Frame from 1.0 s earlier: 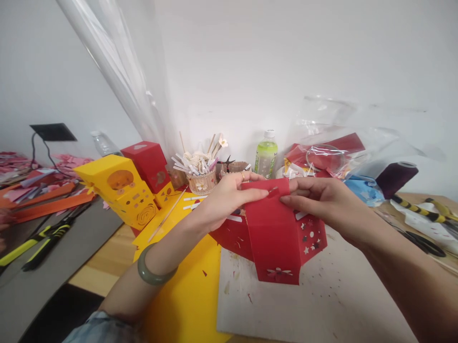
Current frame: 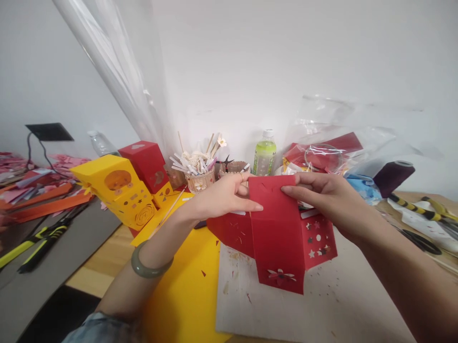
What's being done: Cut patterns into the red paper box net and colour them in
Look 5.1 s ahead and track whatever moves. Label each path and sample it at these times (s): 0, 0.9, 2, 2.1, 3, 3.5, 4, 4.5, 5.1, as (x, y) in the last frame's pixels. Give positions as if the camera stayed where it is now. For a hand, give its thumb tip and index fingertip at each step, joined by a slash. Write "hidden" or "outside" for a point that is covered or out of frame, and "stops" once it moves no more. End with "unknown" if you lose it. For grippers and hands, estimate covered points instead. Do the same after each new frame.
red paper box net: (276, 229) (261, 172) (346, 203) (364, 210) (373, 259) (355, 255) (305, 261) (297, 243) (297, 241)
left hand: (266, 206)/(269, 190) (238, 190)/(240, 195) (238, 199)/(254, 206) (230, 201)/(246, 210) (263, 264)/(270, 239) (259, 253)/(261, 241) (243, 226)/(245, 227) (248, 231)/(248, 221) (195, 196)/(197, 196)
right hand: (280, 185)/(283, 197) (286, 184)/(290, 149) (372, 201)/(455, 165) (378, 205)/outside (413, 230)/(382, 209) (382, 232)/(361, 221) (319, 222)/(314, 218) (263, 257)/(250, 228) (264, 250)/(258, 223)

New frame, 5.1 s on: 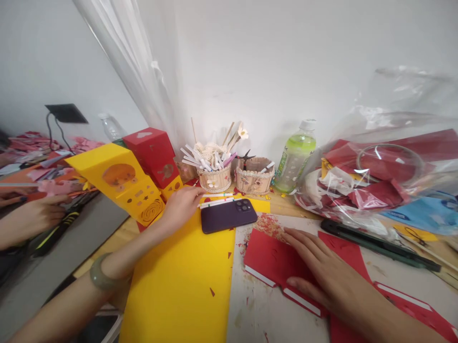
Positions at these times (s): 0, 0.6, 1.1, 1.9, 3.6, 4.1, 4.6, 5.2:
white marker with green tip: (217, 195) (214, 192) (297, 242) (345, 248) (360, 249) (393, 239) (328, 267) (322, 279)
left hand: (207, 196)/(208, 195) (204, 193)/(202, 187) (276, 260)/(277, 261) (264, 303)/(274, 292) (307, 256)/(289, 247) (247, 250)/(243, 257) (269, 290)/(269, 281) (264, 277)/(268, 271)
right hand: (287, 278)/(280, 238) (285, 260)/(284, 250) (295, 244)/(303, 264) (331, 245)/(321, 246) (313, 228)/(318, 260) (347, 221)/(343, 235) (281, 249)/(297, 258) (282, 256)/(297, 271)

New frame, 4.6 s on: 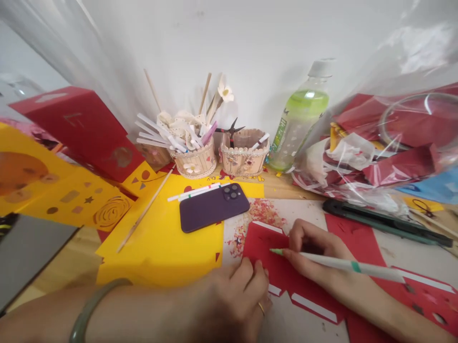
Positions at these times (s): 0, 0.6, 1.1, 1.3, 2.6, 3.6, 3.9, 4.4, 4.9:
white marker with green tip: (340, 264) (328, 274) stops
left hand: (267, 301)/(266, 283) (261, 284)/(264, 270) (260, 282)/(263, 269) (261, 285)/(263, 270) (263, 283)/(264, 270) (264, 284)/(264, 270) (264, 284)/(264, 270) (265, 285)/(264, 271) (268, 287)/(264, 271)
right hand: (281, 245)/(301, 255) (280, 252)/(300, 270) stops

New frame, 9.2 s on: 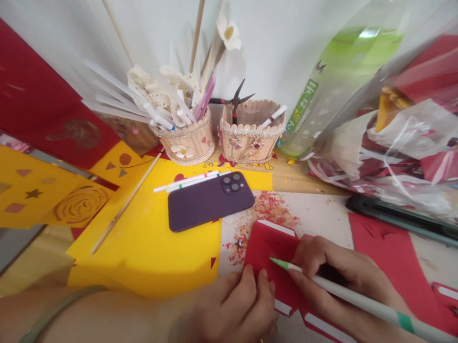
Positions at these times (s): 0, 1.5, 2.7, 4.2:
left hand: (275, 316)/(269, 284) (274, 318)/(270, 289) (263, 309)/(269, 283) (262, 305)/(268, 282)

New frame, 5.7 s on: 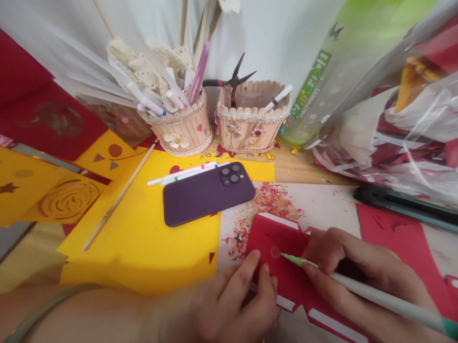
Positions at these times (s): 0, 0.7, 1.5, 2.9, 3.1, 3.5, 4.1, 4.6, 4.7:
white marker with green tip: (376, 296) (375, 297) (376, 302) (425, 290) (412, 279) (388, 280) (384, 278) (377, 287) (374, 285)
left hand: (265, 307)/(271, 277) (266, 309)/(271, 278) (280, 326)/(274, 294) (273, 311)/(273, 286) (276, 308)/(276, 284) (279, 298)/(273, 269) (267, 263)/(267, 240) (266, 256)/(260, 243) (267, 255)/(261, 242)
right hand: (304, 260)/(329, 286) (300, 262)/(326, 287) (299, 266)/(323, 287) (358, 248)/(330, 268) (309, 243)/(323, 258) (299, 243)/(321, 261) (302, 241)/(323, 260) (297, 246)/(320, 267) (297, 245)/(317, 266)

